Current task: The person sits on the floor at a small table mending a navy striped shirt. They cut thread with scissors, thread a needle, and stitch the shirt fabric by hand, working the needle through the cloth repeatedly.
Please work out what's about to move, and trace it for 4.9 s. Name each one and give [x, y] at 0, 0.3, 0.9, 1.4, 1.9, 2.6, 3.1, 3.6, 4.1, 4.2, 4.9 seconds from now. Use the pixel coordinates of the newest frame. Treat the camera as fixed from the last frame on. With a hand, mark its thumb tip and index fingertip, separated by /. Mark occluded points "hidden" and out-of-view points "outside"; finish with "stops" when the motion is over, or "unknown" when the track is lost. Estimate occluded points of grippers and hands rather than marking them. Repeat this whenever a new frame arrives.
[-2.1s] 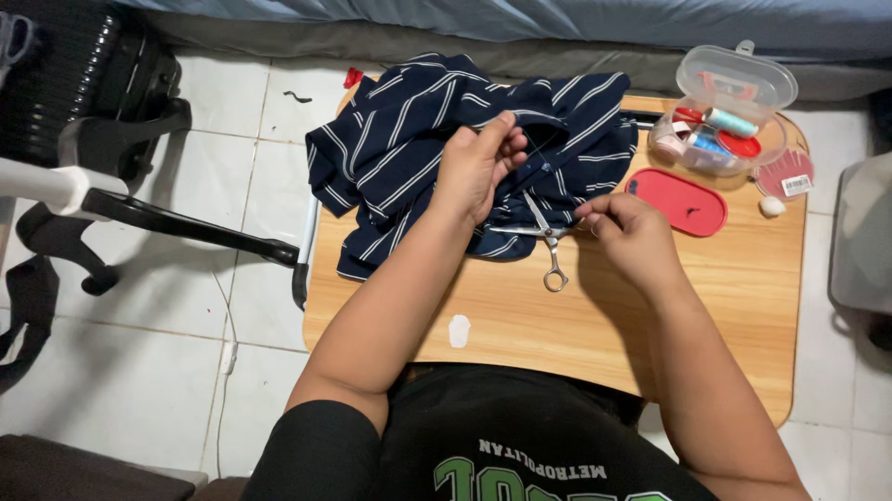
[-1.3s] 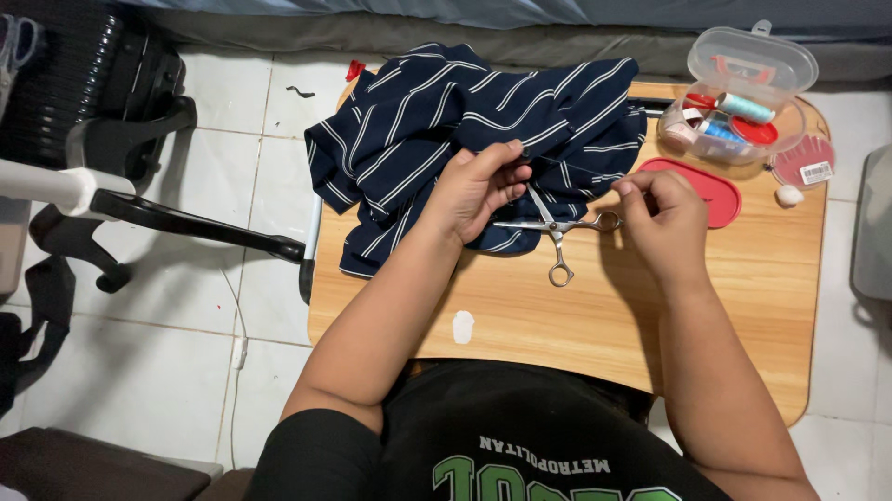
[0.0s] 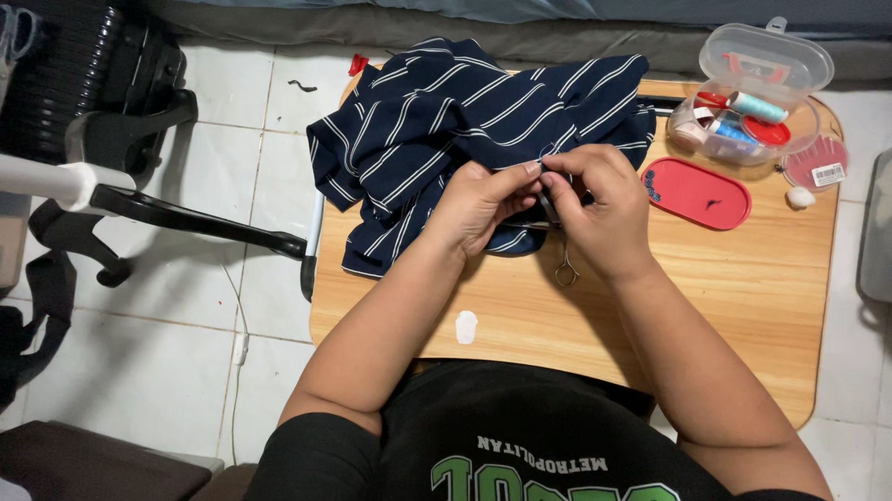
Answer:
sewing needle with thread: [541, 164] [562, 163] [561, 212] [526, 143] [528, 149] [531, 154] [535, 155] [533, 156] [530, 142] [529, 145] [563, 131]
left hand: [528, 165]/[537, 174] [520, 161]/[523, 158] [515, 149]/[520, 154] [512, 127]/[514, 130] [514, 130]/[514, 134] [520, 139]/[523, 141] [524, 144]/[528, 147] [527, 145]/[531, 150] [521, 141]/[524, 139] [525, 145]/[528, 144] [510, 130]/[495, 127]
right hand: [547, 175]/[551, 160] [584, 172]/[575, 159] [599, 224]/[573, 212] [540, 147]/[537, 144] [535, 153]/[534, 151] [536, 152]/[538, 147] [536, 148]/[537, 146] [534, 150]/[539, 147] [534, 162]/[546, 148] [534, 152]/[542, 146] [573, 126]/[563, 127]

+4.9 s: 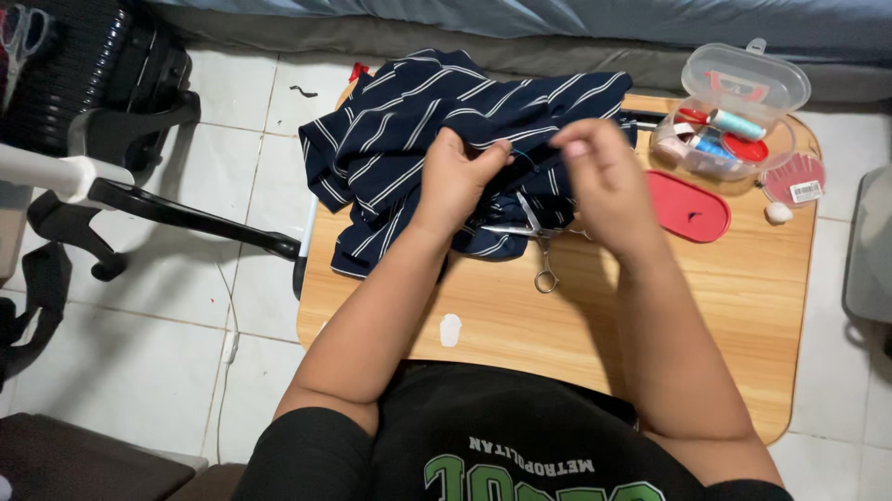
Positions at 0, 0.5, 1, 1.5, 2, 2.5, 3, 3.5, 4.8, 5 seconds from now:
sewing needle with thread: [557, 145] [564, 136] [547, 144] [561, 147] [576, 154] [517, 164] [516, 163] [520, 167] [515, 160] [514, 161]
left hand: [506, 142]/[492, 138] [512, 149]/[507, 144] [516, 151]/[500, 150] [483, 132]/[471, 128] [490, 133]/[476, 130] [505, 150]/[492, 141] [508, 153]/[493, 144] [516, 166]/[493, 170] [498, 148]/[502, 155] [503, 150]/[504, 161]
right hand: [567, 140]/[557, 140] [582, 130]/[577, 134] [559, 141]/[555, 152] [570, 162]/[571, 145] [594, 156]/[580, 148] [528, 171]/[527, 160] [525, 169]/[524, 157] [528, 172]/[526, 165] [526, 165]/[530, 142] [520, 167]/[527, 164]

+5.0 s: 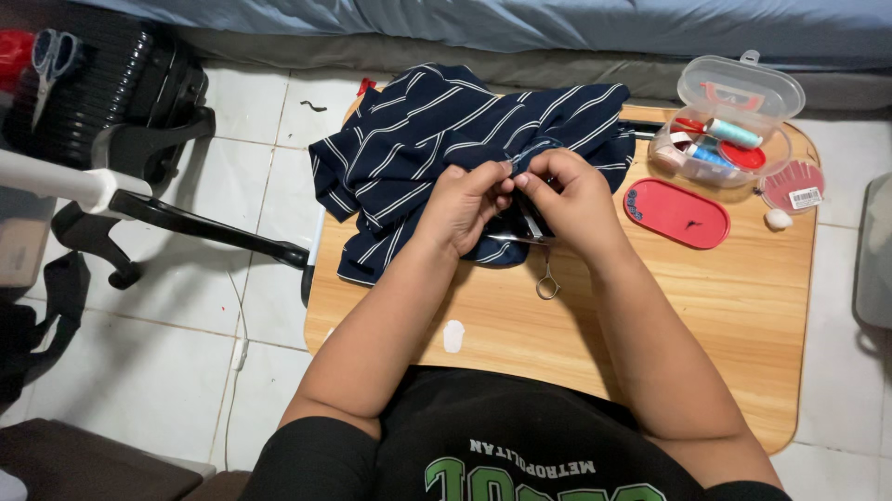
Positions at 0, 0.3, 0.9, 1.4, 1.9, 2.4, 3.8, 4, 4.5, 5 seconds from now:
sewing needle with thread: [516, 175] [538, 160] [552, 189] [552, 171] [578, 155] [527, 177] [523, 176] [525, 172] [530, 164] [534, 158]
left hand: [505, 165]/[506, 176] [485, 154]/[486, 161] [483, 151]/[488, 159] [473, 143]/[461, 148] [477, 146]/[481, 156] [498, 150]/[500, 151] [516, 162]/[521, 173] [517, 162]/[520, 173] [517, 164]/[521, 170] [511, 164]/[510, 168]
right hand: [522, 181]/[528, 178] [543, 162]/[545, 161] [564, 173]/[570, 176] [555, 175]/[554, 172] [580, 155]/[583, 151] [538, 178]/[537, 173] [526, 174]/[534, 167] [526, 172]/[537, 161] [523, 169]/[522, 167] [532, 163]/[539, 158]

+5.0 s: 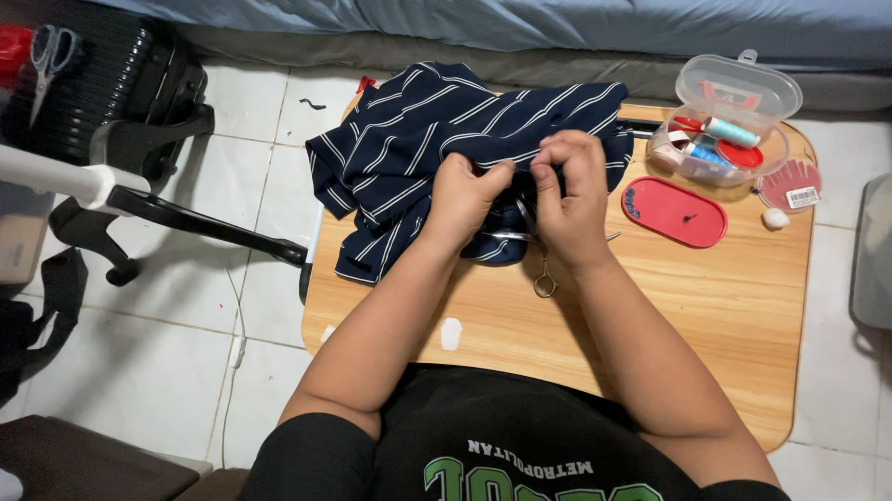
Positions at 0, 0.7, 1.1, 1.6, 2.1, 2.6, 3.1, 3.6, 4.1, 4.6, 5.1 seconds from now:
sewing needle with thread: [535, 157] [614, 132] [573, 169] [515, 165] [538, 160] [536, 164] [559, 166] [528, 160] [522, 165] [523, 170] [523, 174]
left hand: [512, 163]/[511, 167] [504, 162]/[504, 167] [473, 137]/[467, 136] [509, 157]/[501, 156] [516, 166]/[517, 168] [512, 166]/[490, 179] [491, 149]/[482, 148] [507, 154]/[494, 149] [511, 157]/[499, 152] [514, 168]/[490, 175] [516, 175]/[492, 182]
right hand: [533, 162]/[540, 156] [628, 131]/[624, 127] [576, 177]/[577, 183] [526, 180]/[528, 166] [552, 154]/[544, 164] [540, 157]/[531, 167] [562, 165]/[565, 156] [549, 172]/[533, 156] [538, 174]/[530, 159] [535, 178]/[530, 168] [523, 174]/[529, 170]

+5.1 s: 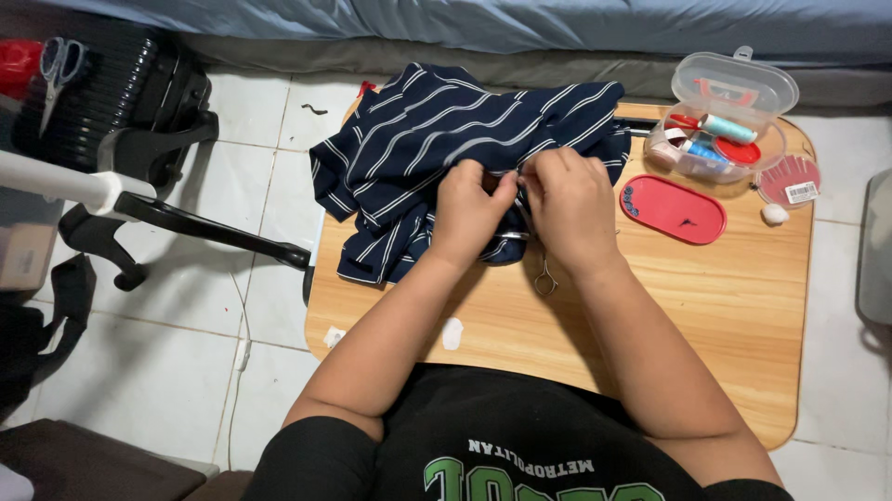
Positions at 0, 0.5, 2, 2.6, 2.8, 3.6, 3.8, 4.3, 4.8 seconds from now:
sewing needle with thread: [520, 171] [499, 197] [577, 145] [528, 169] [519, 165] [546, 152] [536, 157] [521, 172] [557, 146]
left hand: [514, 173]/[490, 180] [487, 151]/[475, 154] [490, 160]/[495, 167] [486, 147]/[492, 156] [496, 154]/[504, 158] [508, 161]/[515, 168] [504, 163]/[510, 172] [502, 166]/[504, 174] [503, 161]/[509, 166]
right hand: [520, 171]/[526, 167] [510, 205]/[498, 195] [590, 145]/[587, 148] [531, 172]/[535, 166] [523, 172]/[518, 160] [571, 148]/[561, 155] [548, 153]/[543, 165] [531, 166]/[527, 173] [578, 142]/[558, 141]

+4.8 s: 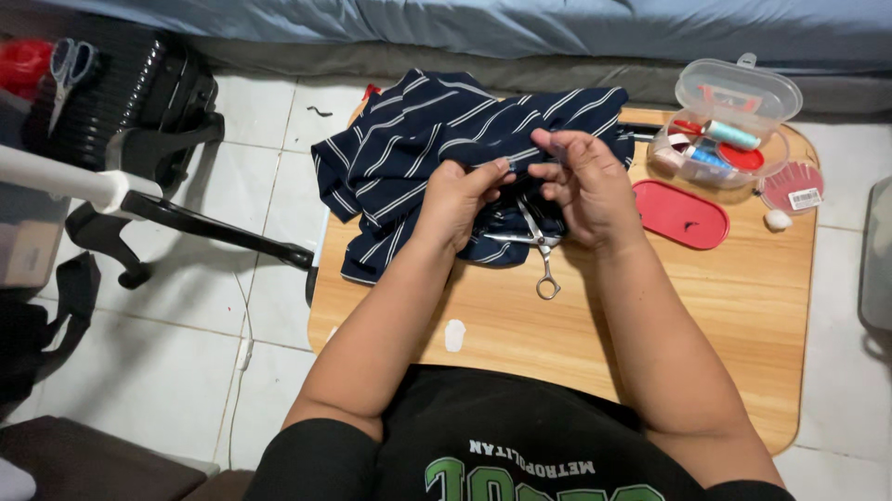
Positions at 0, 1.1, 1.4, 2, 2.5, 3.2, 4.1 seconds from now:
sewing needle with thread: [559, 146] [551, 151] [514, 173] [518, 169] [518, 170] [521, 169] [525, 167]
left hand: [504, 161]/[510, 166] [494, 148]/[499, 153] [495, 149]/[494, 151] [507, 155]/[503, 158] [508, 156]/[509, 161] [508, 156]/[512, 163] [514, 161]/[521, 164]
right hand: [580, 142]/[560, 141] [561, 149]/[559, 146] [522, 179]/[520, 171] [522, 173]/[523, 166] stops

